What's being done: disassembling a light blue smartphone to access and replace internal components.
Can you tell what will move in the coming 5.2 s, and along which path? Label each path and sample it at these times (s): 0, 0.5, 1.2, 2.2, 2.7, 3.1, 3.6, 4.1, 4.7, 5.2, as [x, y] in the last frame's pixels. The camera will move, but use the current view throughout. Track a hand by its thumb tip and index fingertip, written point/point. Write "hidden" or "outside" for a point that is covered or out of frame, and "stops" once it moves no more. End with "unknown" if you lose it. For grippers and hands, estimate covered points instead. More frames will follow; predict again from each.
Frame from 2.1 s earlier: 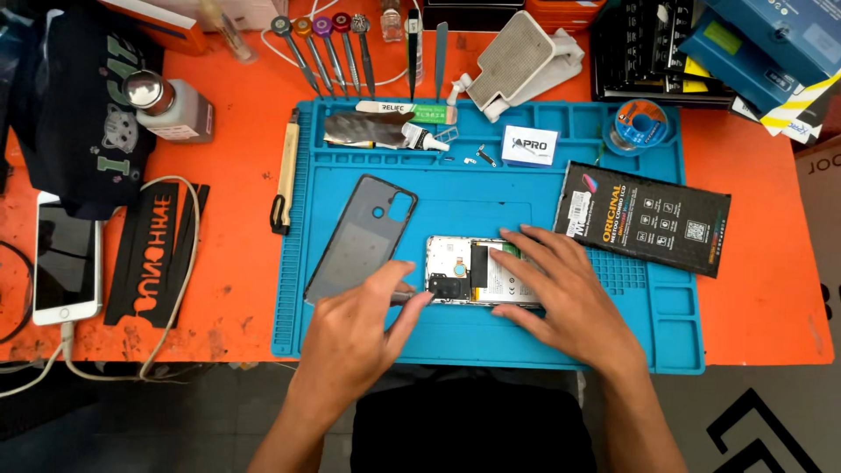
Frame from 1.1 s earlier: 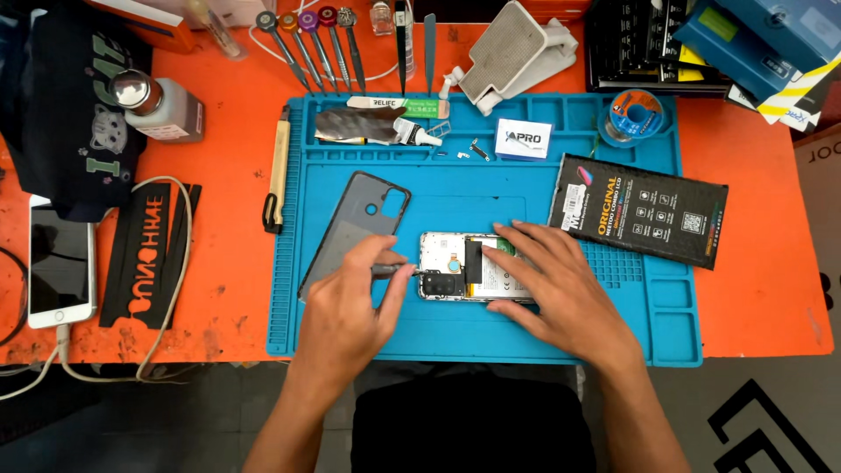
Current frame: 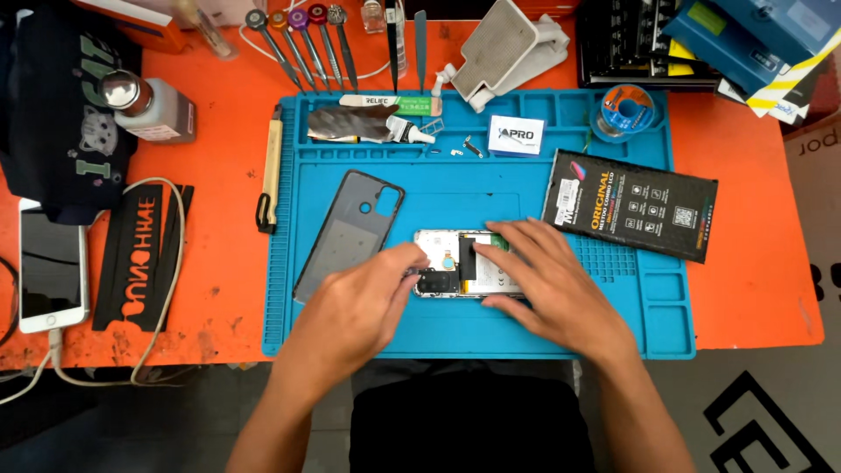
opened light blue smartphone: [484, 265] [470, 258] [473, 233] [471, 227] stops
silver precision screwdriver: [413, 269] [395, 261] [404, 216] [390, 196] [411, 223] [407, 216] [394, 207] [374, 192] [396, 199] [375, 194]
left hand: [411, 287]/[423, 260] [402, 269]/[405, 244] [418, 232]/[422, 192] [417, 207]/[394, 167] [433, 217]/[419, 197] [429, 219]/[439, 187] [420, 210]/[418, 171] [403, 192]/[358, 149] [425, 201]/[377, 159] [387, 196]/[354, 146]
right hand: [483, 300]/[477, 245] [469, 298]/[457, 233] [475, 272]/[460, 203] [466, 267]/[465, 198] [486, 264]/[474, 200] [484, 262]/[478, 208] [483, 262]/[475, 209] [473, 247]/[470, 214] [465, 235]/[462, 240] [474, 234]/[465, 210]

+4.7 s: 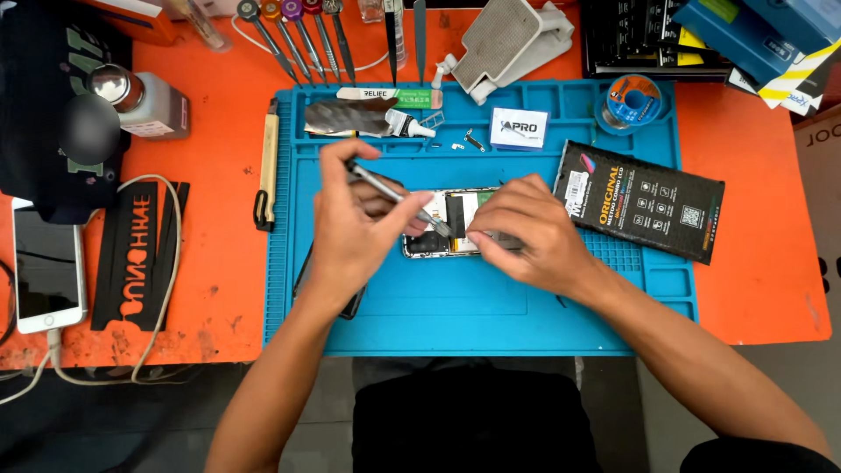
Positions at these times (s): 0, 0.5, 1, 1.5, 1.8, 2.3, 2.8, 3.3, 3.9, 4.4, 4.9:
silver precision screwdriver: [396, 196] [374, 191] [373, 197] [405, 197] [410, 215] [380, 218] [384, 185] [409, 175] [479, 154] [492, 159] hidden
left hand: [425, 198]/[376, 155] [387, 192]/[352, 141] [380, 203]/[343, 142] [416, 198]/[389, 149] [421, 223]/[406, 166] [385, 222]/[375, 162] [392, 188]/[362, 135] [421, 176]/[380, 111] [488, 157]/[476, 94] [503, 165]/[502, 106] [524, 176]/[548, 130]
right hand: [467, 232]/[463, 236] [476, 230]/[467, 205] [480, 235]/[470, 207] [480, 234]/[468, 208] [482, 235]/[468, 209] [482, 235]/[468, 209] [495, 249]/[488, 195] [515, 262]/[510, 179] [518, 268]/[522, 188] [520, 261]/[523, 194] [521, 259]/[522, 193]

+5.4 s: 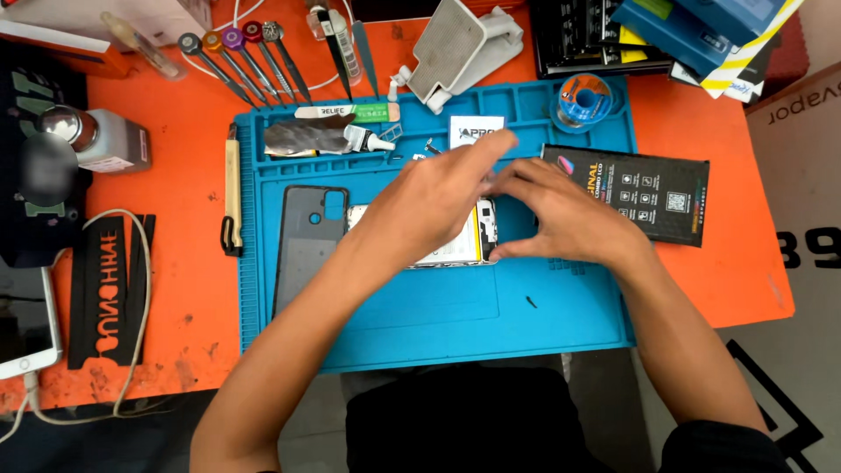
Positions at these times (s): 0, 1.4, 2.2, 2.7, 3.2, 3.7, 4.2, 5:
silver precision screwdriver: hidden [470, 174] [443, 159] [436, 157] [441, 170] hidden hidden [462, 193]
left hand: [477, 179]/[518, 135] [469, 188]/[497, 145] [463, 163]/[444, 121] [453, 156]/[422, 113] [455, 173]/[434, 119] [485, 215]/[503, 184] [490, 219]/[508, 191] [476, 217]/[498, 176]
right hand: [490, 264]/[484, 197] [490, 262]/[486, 197] [489, 229]/[485, 195] [491, 201]/[487, 202] [491, 197]/[484, 182] [498, 273]/[488, 200] stops

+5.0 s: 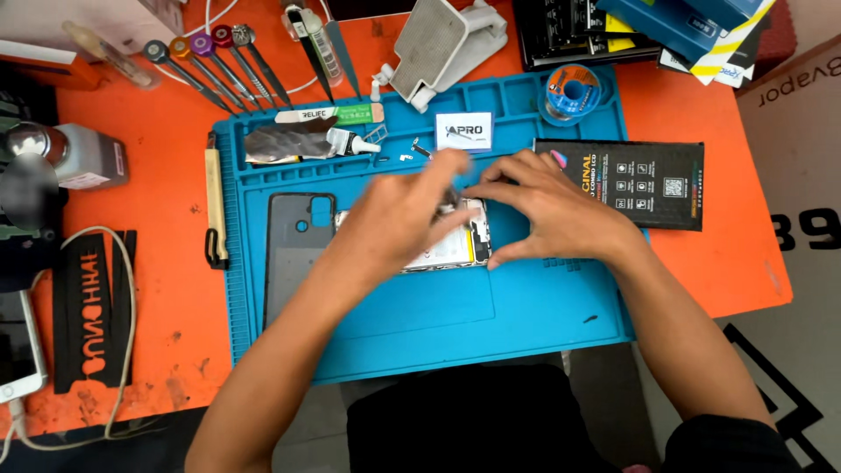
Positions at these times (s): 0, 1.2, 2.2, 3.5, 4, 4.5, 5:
silver precision screwdriver: [451, 197] [437, 177] [443, 181] hidden hidden [450, 188] [436, 176]
left hand: [467, 220]/[487, 178] [463, 186]/[434, 134] [459, 190]/[438, 138] [490, 235]/[511, 219] [510, 218]/[508, 210] [475, 194]/[450, 152] [452, 167]/[413, 131]
right hand: [490, 276]/[477, 200] [495, 192]/[486, 197] [506, 201]/[502, 201] [495, 275]/[477, 207] [493, 276]/[471, 203] [496, 274]/[477, 203] [494, 220]/[498, 225]

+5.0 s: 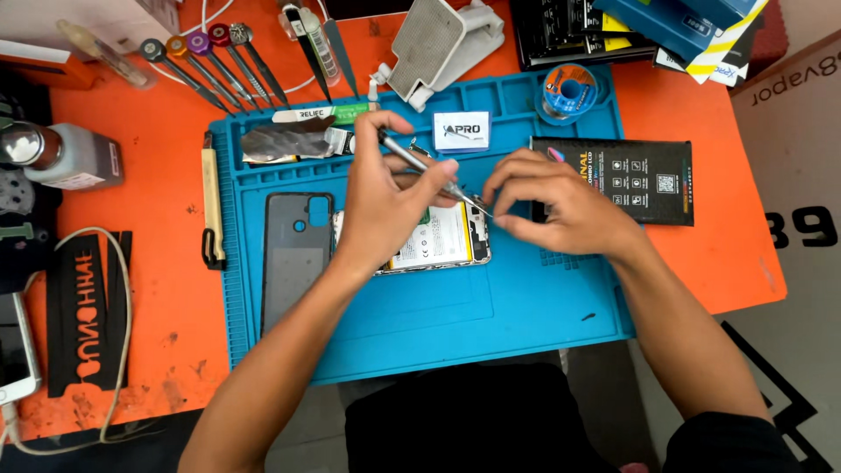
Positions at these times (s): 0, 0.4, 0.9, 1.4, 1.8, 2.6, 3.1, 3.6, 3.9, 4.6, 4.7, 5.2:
silver precision screwdriver: [432, 173] [425, 169] [430, 170] [448, 188] [447, 190] [426, 172] [464, 215] hidden hidden hidden hidden hidden
left hand: [448, 164]/[410, 128] [450, 171]/[409, 130] [451, 168]/[410, 130] [472, 196]/[445, 144] [463, 199]/[442, 148] [448, 174]/[416, 124] [479, 231]/[484, 188] [493, 261]/[528, 257] [496, 249]/[522, 257] [504, 245]/[513, 255] [502, 237]/[517, 245] [509, 251]/[486, 253]
right hand: [491, 218]/[494, 223] [499, 190]/[522, 226] [493, 208]/[494, 220] [500, 182]/[511, 203] [501, 175]/[494, 181] [501, 170]/[527, 215] [505, 174]/[493, 179] [495, 199]/[508, 210] [494, 199]/[506, 208] [487, 208]/[501, 209] [487, 208]/[498, 204] [490, 200]/[491, 200]

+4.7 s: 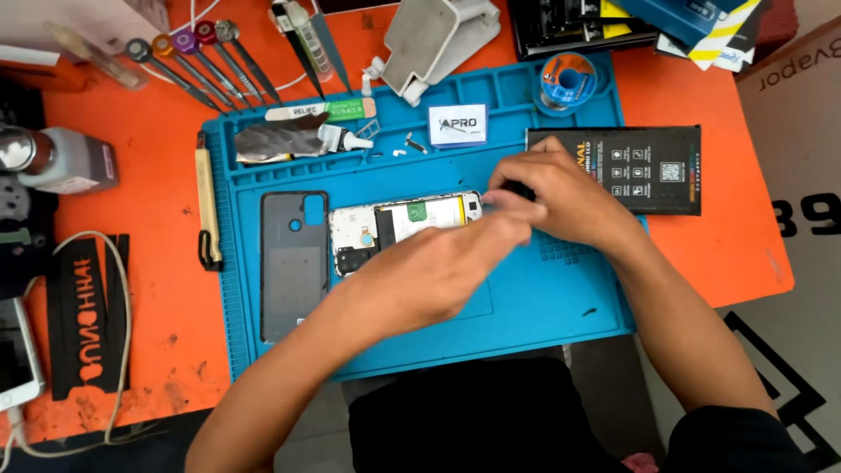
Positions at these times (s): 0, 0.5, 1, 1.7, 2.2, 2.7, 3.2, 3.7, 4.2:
opened light blue smartphone: [409, 234] [408, 233] [407, 233] [407, 233] [407, 233] [401, 238] [410, 239] [438, 196] [458, 214]
silver precision screwdriver: hidden hidden [435, 186] [432, 184] [395, 152] [407, 166] [417, 174] stops
left hand: [496, 233]/[511, 241] [504, 247]/[480, 250] [470, 194]/[436, 160] [460, 184]/[423, 147] [412, 139]/[376, 111] [402, 170]/[399, 155] [400, 174]/[403, 167] [335, 169]/[430, 168] [416, 237]/[426, 202]
right hand: [483, 202]/[494, 198] [486, 194]/[488, 194] [497, 191]/[479, 204] [488, 213]/[488, 208] [484, 204]/[483, 198] [457, 271]/[443, 204] [462, 263]/[470, 214] [526, 203]/[536, 146] [497, 220]/[485, 204]

